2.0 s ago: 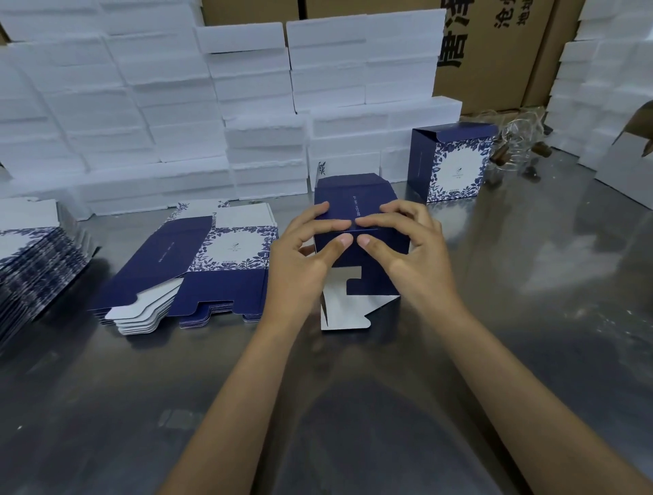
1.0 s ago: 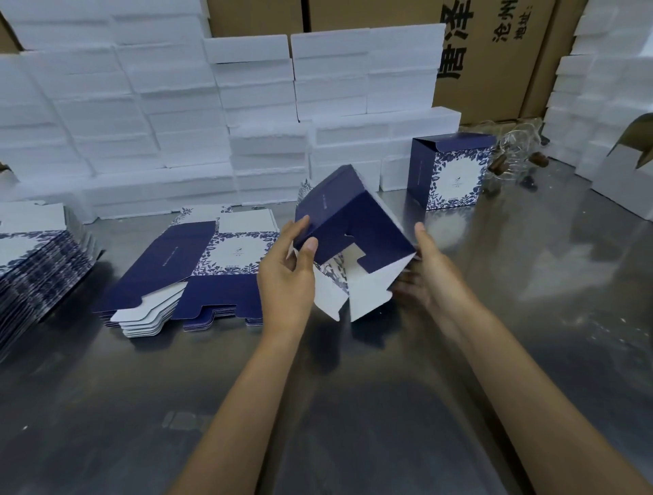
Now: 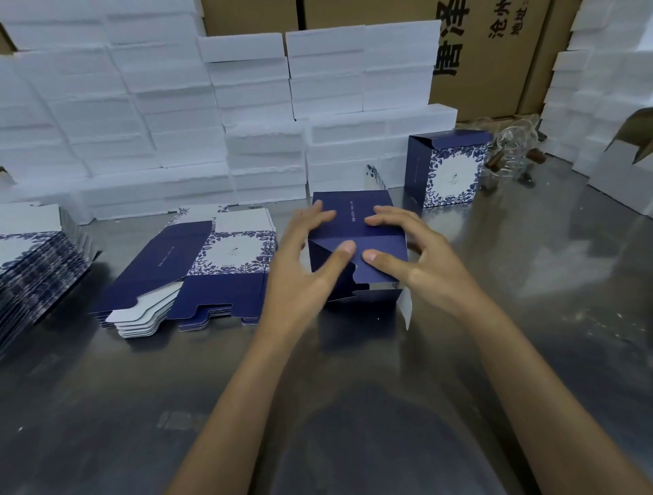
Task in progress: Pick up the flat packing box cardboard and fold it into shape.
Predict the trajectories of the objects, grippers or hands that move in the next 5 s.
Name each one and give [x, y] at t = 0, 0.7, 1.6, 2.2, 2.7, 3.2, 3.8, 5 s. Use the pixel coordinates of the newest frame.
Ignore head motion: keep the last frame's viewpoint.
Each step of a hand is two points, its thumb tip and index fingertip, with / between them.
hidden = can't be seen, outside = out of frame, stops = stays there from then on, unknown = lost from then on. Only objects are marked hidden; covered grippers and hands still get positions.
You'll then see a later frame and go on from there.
navy floral cardboard packing box: [357, 245] [359, 248] [361, 246] [357, 240] [372, 242] [347, 215] [364, 255] [373, 255]
left hand: [347, 247]/[339, 219] [357, 243]/[359, 229] [370, 284]/[354, 242] [357, 274]/[313, 210] [363, 287]/[332, 222] [320, 226]/[289, 202] [309, 208]/[322, 228] [331, 211]/[324, 225]
right hand: [364, 258]/[365, 226] [360, 246]/[365, 233] [377, 245]/[374, 225] [366, 283]/[378, 229] [377, 251]/[391, 236] [400, 236]/[399, 213] [380, 223]/[404, 194] [378, 231]/[395, 198]

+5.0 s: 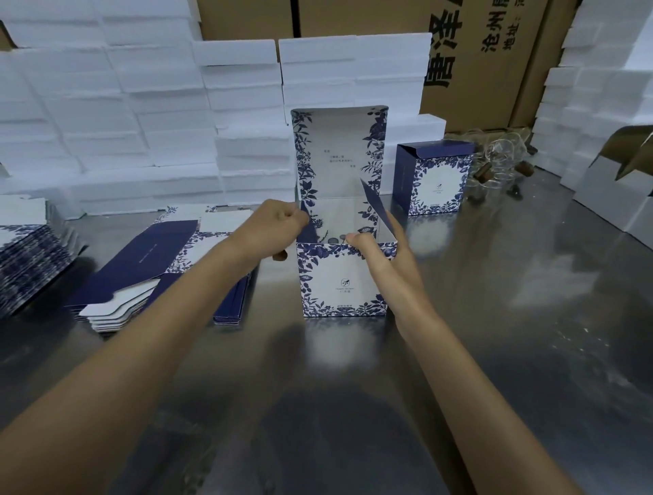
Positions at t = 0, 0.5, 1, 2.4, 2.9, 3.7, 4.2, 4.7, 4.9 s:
navy floral cardboard packing box: [345, 260] [341, 271] [328, 290] [331, 296] [339, 298] [336, 300] [331, 302] [331, 295] [334, 290]
left hand: [307, 216]/[299, 229] [297, 197]/[285, 222] [296, 228]/[295, 219] [286, 228]/[298, 216] [310, 223]/[313, 225] [298, 219]/[281, 240] [311, 241]/[312, 244] [328, 280]/[325, 268] [315, 278]/[318, 259]
right hand: [346, 236]/[369, 205] [383, 199]/[362, 211] [354, 249]/[391, 261] [390, 161]/[369, 187] [329, 229]/[339, 236] [355, 218]/[363, 232] [330, 294]/[330, 272] [335, 284]/[337, 267] [353, 279]/[350, 256]

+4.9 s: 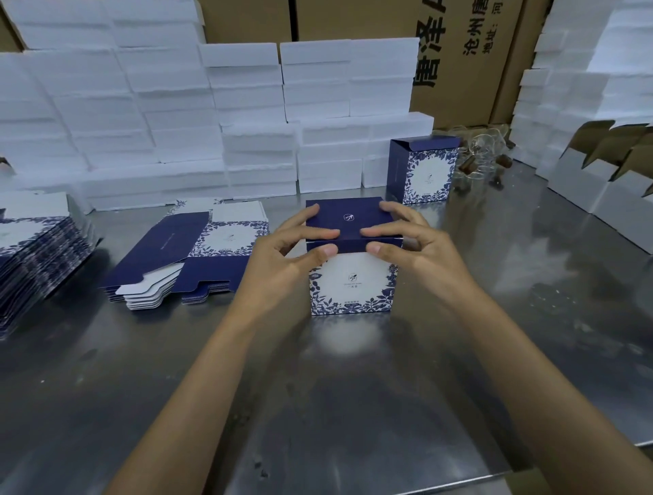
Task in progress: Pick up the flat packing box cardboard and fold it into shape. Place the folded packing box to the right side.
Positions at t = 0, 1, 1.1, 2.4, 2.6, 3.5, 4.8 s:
navy floral cardboard packing box: [352, 256] [452, 196] [453, 188] stops
navy floral cardboard packing box: [192, 250] [192, 250] [192, 250] [192, 250] [194, 247] [195, 227] [363, 219]
left hand: [334, 249]/[336, 233] [436, 210]/[444, 182] [440, 202]/[449, 176] [306, 239]/[304, 212] [262, 259]/[219, 227] [265, 220]/[240, 192] [330, 232]/[324, 204]
right hand: [366, 249]/[363, 230] [435, 216]/[453, 184] [438, 210]/[458, 176] [302, 274]/[301, 247] [260, 273]/[255, 247] [296, 217]/[269, 221] unknown

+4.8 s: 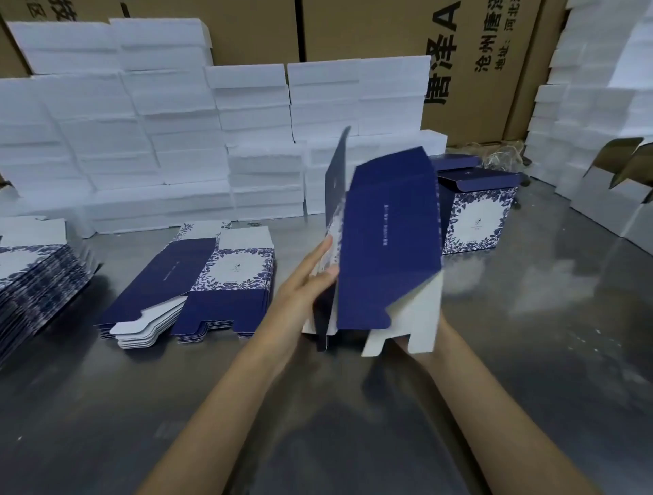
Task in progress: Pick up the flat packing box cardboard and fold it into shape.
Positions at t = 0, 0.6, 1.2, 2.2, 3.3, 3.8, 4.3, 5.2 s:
navy floral cardboard packing box: [377, 250] [371, 264] [361, 289] [363, 254] [349, 270] [344, 273] [335, 274] [334, 274]
left hand: [342, 267]/[335, 235] [326, 263]/[302, 255] [290, 241]/[294, 253] [310, 270]/[286, 243] [340, 264]/[325, 245] [328, 269]/[330, 245] [322, 281]/[320, 248] [323, 284]/[320, 250]

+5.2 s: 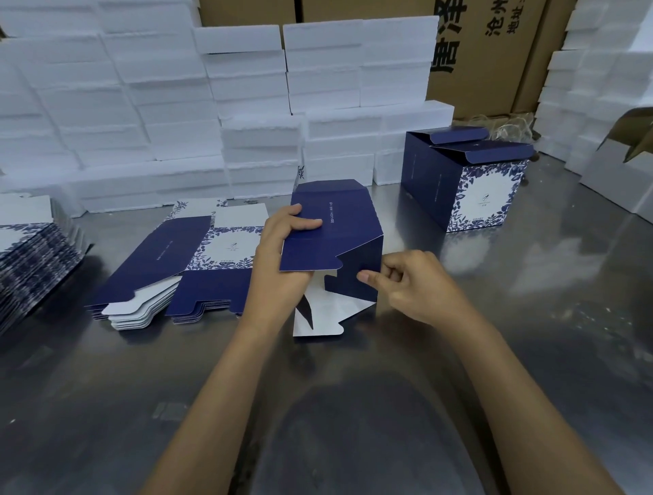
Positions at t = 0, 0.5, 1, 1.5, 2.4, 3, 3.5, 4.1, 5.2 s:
navy floral cardboard packing box: [335, 252] [334, 252] [340, 252] [343, 255] [347, 253] [323, 222] [334, 243] [336, 245] [347, 254]
left hand: [323, 262]/[320, 226] [330, 261]/[322, 225] [341, 274]/[331, 220] [334, 249]/[333, 228] [339, 247]/[342, 225] [285, 248]/[283, 222] [368, 309]/[378, 326] [329, 242]/[328, 214] [344, 244]/[346, 227]
right hand: [358, 273]/[398, 288] [368, 242]/[399, 263] [347, 248]/[358, 212] [346, 248]/[349, 224] [355, 243]/[352, 227] [385, 240]/[375, 236] [360, 243]/[366, 206] [356, 269]/[360, 208] [354, 248]/[353, 231]

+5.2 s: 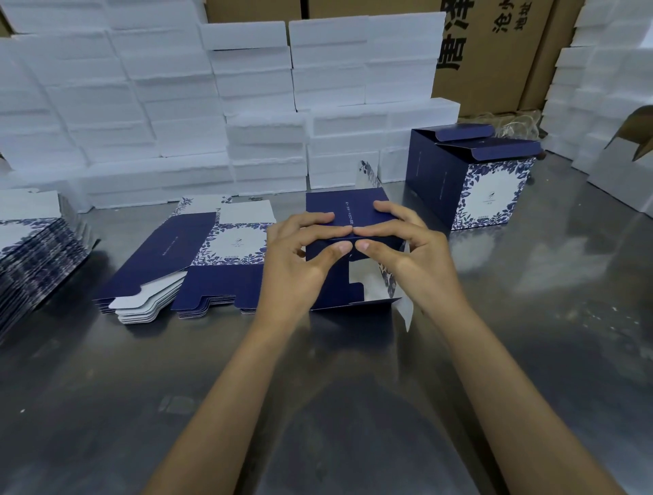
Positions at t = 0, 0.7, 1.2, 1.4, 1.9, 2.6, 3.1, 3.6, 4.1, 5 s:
navy floral cardboard packing box: [352, 250] [354, 249] [352, 242] [350, 242] [339, 234] [363, 237] [362, 229] [365, 237] [371, 259] [369, 263]
left hand: [349, 240]/[351, 223] [336, 239]/[345, 222] [373, 295]/[355, 259] [352, 276]/[341, 252] [342, 260]/[288, 191] [352, 273]/[324, 206] [346, 243]/[316, 206] [303, 222]/[300, 201] [330, 216]/[324, 234] [320, 217]/[307, 230]
right hand: [358, 245]/[358, 227] [371, 243]/[364, 225] [392, 247]/[384, 203] [392, 249]/[380, 206] [352, 280]/[360, 236] [368, 248]/[393, 238] [389, 219]/[390, 230] [413, 221]/[409, 210] [378, 225]/[396, 196] [387, 232]/[397, 188]

